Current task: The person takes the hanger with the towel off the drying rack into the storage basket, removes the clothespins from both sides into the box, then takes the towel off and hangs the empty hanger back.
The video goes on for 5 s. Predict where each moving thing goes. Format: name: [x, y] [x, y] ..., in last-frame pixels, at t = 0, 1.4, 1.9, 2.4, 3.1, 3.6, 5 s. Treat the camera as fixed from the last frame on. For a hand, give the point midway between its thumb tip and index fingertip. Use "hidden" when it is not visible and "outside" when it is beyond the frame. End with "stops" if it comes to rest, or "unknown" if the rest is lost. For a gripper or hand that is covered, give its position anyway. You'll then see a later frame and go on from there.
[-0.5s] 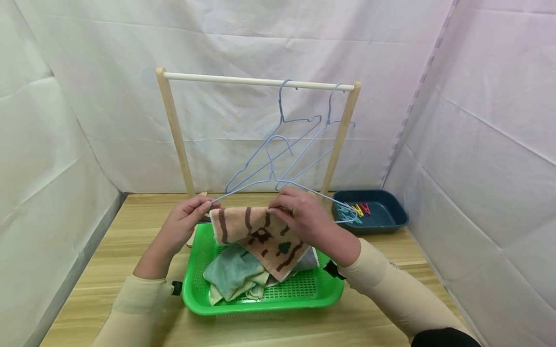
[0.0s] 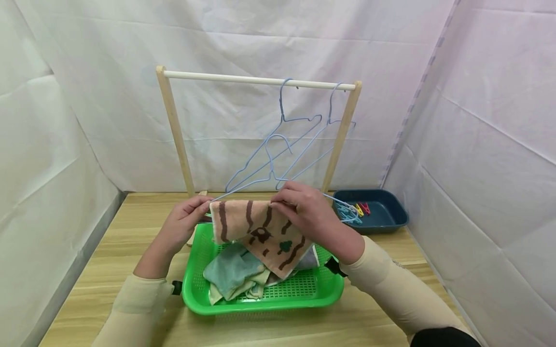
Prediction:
peach towel with brown stripes: [264, 231] [273, 224] [276, 220] [282, 218] [287, 235] [287, 237] [284, 262]
right hand: [271, 206] [277, 190] [283, 179] [294, 172] [296, 179] [294, 196] [280, 249]

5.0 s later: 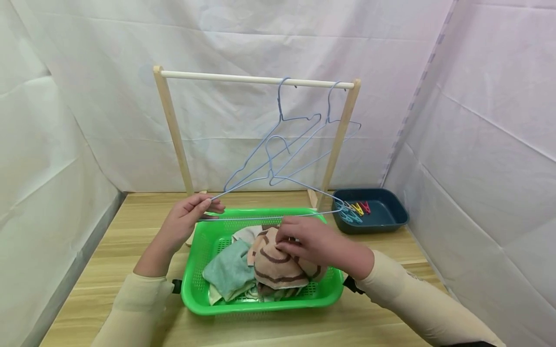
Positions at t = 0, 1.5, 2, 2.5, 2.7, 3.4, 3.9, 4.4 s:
light blue wire hanger: [271, 185] [274, 186] [272, 185] [266, 177] [262, 174] [219, 149] [181, 132] [167, 117]
left hand: [214, 204] [214, 205] [211, 204] [203, 200] [198, 197] [153, 185] [118, 175] [104, 167]

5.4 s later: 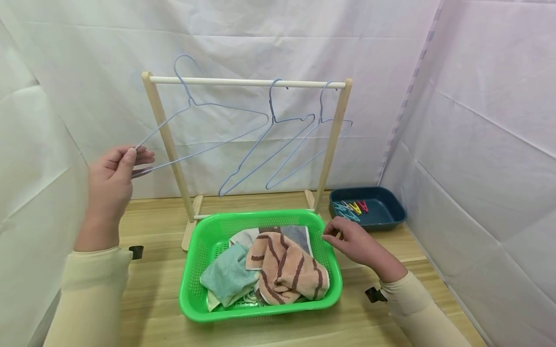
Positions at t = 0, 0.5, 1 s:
light blue wire hanger: [195, 116] [205, 126] hidden
left hand: [138, 150] [149, 159] unknown

